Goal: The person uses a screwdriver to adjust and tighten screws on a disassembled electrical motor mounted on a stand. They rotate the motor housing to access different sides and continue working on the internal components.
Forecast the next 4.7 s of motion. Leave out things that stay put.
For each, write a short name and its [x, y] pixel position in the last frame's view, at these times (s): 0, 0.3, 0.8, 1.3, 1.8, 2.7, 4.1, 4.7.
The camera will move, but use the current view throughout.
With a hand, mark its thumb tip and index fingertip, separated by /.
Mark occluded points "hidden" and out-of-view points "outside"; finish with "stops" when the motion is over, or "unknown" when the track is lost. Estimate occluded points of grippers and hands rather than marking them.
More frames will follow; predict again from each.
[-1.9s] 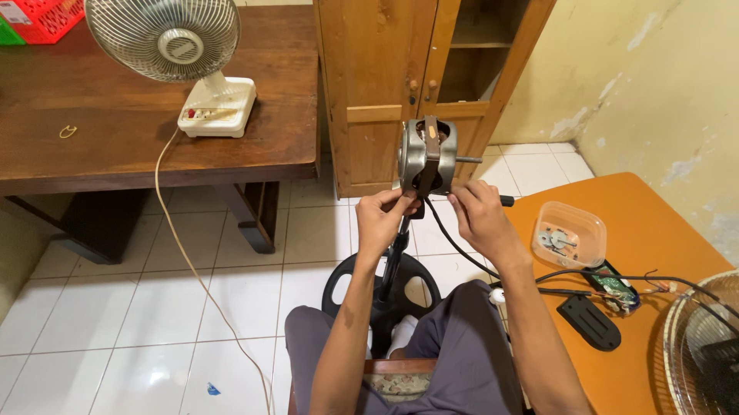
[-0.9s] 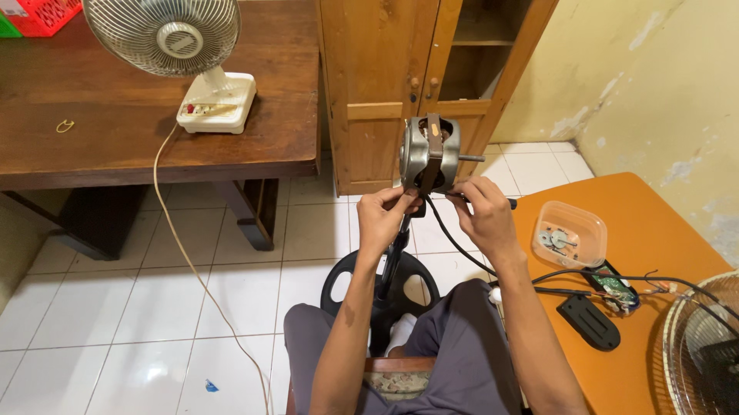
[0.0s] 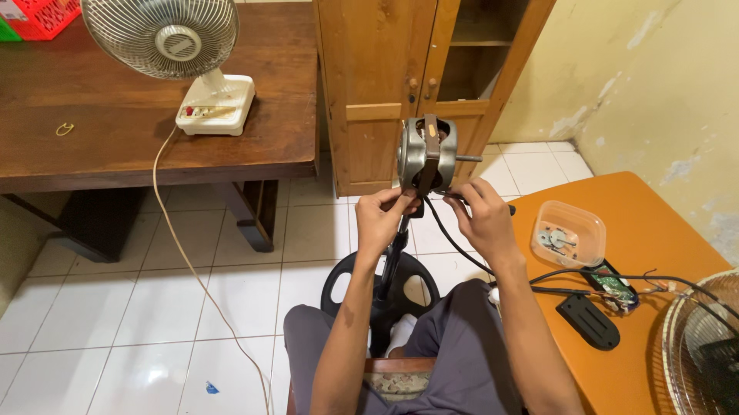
silver fan motor: [428, 154] [428, 153] [429, 154] [427, 154] [429, 154] [429, 154] [467, 137] [467, 137]
black-handled screwdriver: [483, 203] [463, 223] [448, 225] [446, 226] [444, 227] [442, 224] [487, 227] [574, 234]
long metal bolt: hidden hidden hidden hidden hidden hidden [473, 193] [551, 197]
left hand: [411, 191]/[413, 187] [411, 191]/[414, 186] [411, 190]/[414, 185] [411, 190]/[413, 186] [412, 192]/[414, 187] [412, 191]/[413, 188] [418, 204]/[420, 202] [535, 199]/[536, 194]
right hand: [448, 199]/[454, 191] [440, 206]/[442, 207] [434, 194]/[433, 200] [435, 194]/[433, 201] [436, 194]/[433, 199] [436, 193]/[432, 200] [483, 195]/[478, 199] [567, 202]/[561, 203]

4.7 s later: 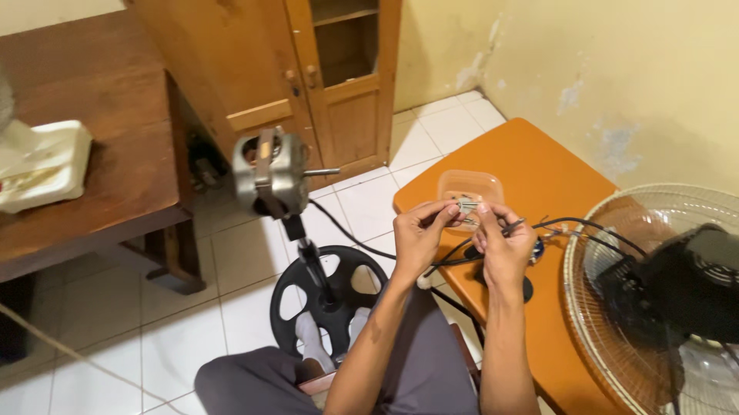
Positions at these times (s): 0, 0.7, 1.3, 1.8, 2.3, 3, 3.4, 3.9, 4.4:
black-handled screwdriver: [493, 240] [532, 219] [549, 224] [552, 221] [545, 221] [548, 219] [548, 219] [546, 219] [538, 222]
long metal bolt: [469, 203] [501, 201] [516, 210] [520, 206] [518, 204] stops
left hand: [452, 207]/[456, 201] [487, 202]/[491, 197] [504, 208]/[508, 204] [509, 205]/[512, 201] [507, 201]/[510, 196] [503, 199]/[506, 195] stops
right hand: [484, 208]/[480, 208] [512, 206]/[509, 203] [528, 214]/[526, 217] [529, 211]/[529, 204] [523, 210]/[525, 206] [526, 203]/[528, 200] [520, 210]/[525, 199] [522, 204]/[521, 200] [517, 210]/[517, 202]

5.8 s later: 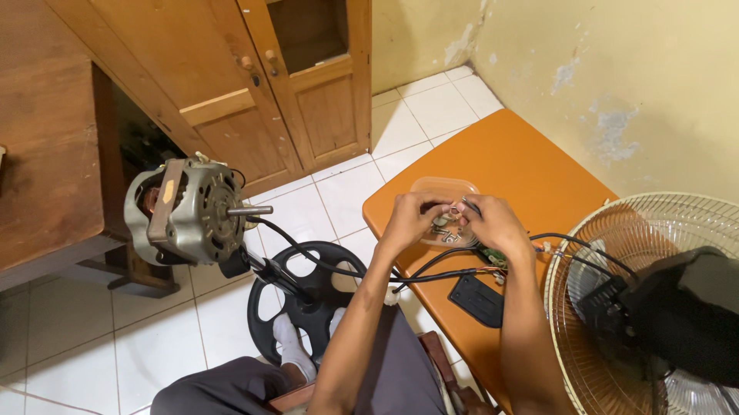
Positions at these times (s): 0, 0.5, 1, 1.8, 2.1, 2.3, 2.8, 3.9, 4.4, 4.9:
silver fan motor: [186, 212] [186, 212] [186, 212] [186, 212] [241, 209] [230, 223] [220, 240] [162, 246] [156, 258] [158, 260]
black-handled screwdriver: [471, 207] [465, 205] [453, 230] [400, 206] [344, 187] [321, 170] hidden hidden hidden hidden
left hand: [444, 207]/[448, 198] [432, 198]/[436, 188] [424, 224]/[424, 217] [310, 171]/[273, 140] [287, 174]/[279, 153] [247, 174]/[275, 159] [221, 163]/[271, 163] [179, 183]/[214, 176] [171, 192]/[209, 182] [170, 191]/[211, 181]
right hand: [459, 206]/[461, 212] [450, 204]/[452, 202] [431, 233]/[429, 227] [353, 219]/[379, 144] [298, 233]/[319, 130] [285, 243]/[310, 148] [259, 250]/[307, 172] [227, 254]/[244, 166] [226, 259]/[237, 173] [219, 261]/[236, 180]

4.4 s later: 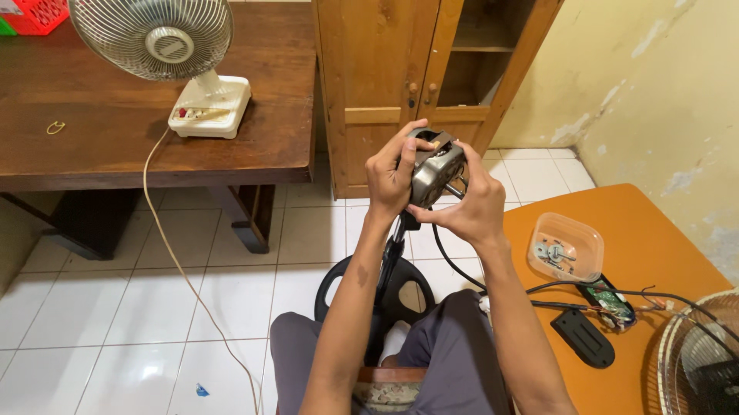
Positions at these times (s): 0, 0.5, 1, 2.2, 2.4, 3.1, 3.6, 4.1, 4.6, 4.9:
silver fan motor: [433, 167] [430, 170] [427, 172] [421, 177] [421, 176] [420, 174] [417, 176] [417, 180] [421, 173] [425, 167]
black-handled screwdriver: hidden hidden hidden [477, 182] [483, 185] [488, 194] [481, 179] [472, 231] [491, 199] [482, 206]
left hand: [410, 139]/[426, 144] [408, 139]/[425, 144] [406, 140]/[424, 148] [412, 164]/[428, 144] [412, 170]/[424, 147] [363, 166]/[401, 144] [372, 173]/[399, 154] [428, 184]/[403, 134] [396, 173]/[387, 142] [404, 175]/[389, 138]
right hand: [410, 206]/[456, 142] [405, 206]/[452, 147] [403, 206]/[450, 150] [436, 217]/[453, 139] [443, 217]/[462, 143] [462, 196]/[462, 160] [462, 176]/[456, 150] [435, 221]/[451, 191] [478, 180]/[479, 163] [468, 189]/[469, 171]

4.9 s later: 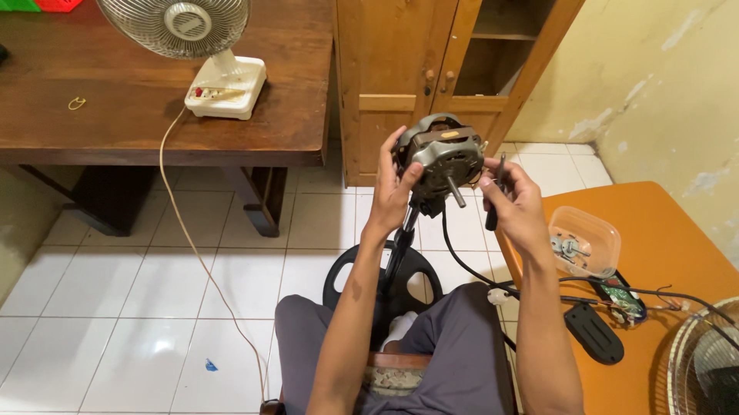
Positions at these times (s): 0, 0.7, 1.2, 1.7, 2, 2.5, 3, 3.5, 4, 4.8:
black-handled screwdriver: [495, 201] [482, 218] [462, 224] [456, 208] [460, 192] [457, 194] [433, 228] [428, 223] stops
left hand: [418, 165]/[404, 128] [418, 173]/[393, 140] [408, 169]/[401, 161] [406, 167]/[401, 162] [409, 168]/[402, 160] [411, 172]/[402, 160] [436, 147]/[423, 112] [440, 149]/[430, 125] stops
right hand: [483, 183]/[484, 164] [479, 199]/[477, 191] [439, 212]/[446, 205] [439, 201]/[445, 185] [446, 188]/[446, 171] [441, 191]/[443, 192] [434, 215]/[436, 202] [427, 210]/[428, 203] stops

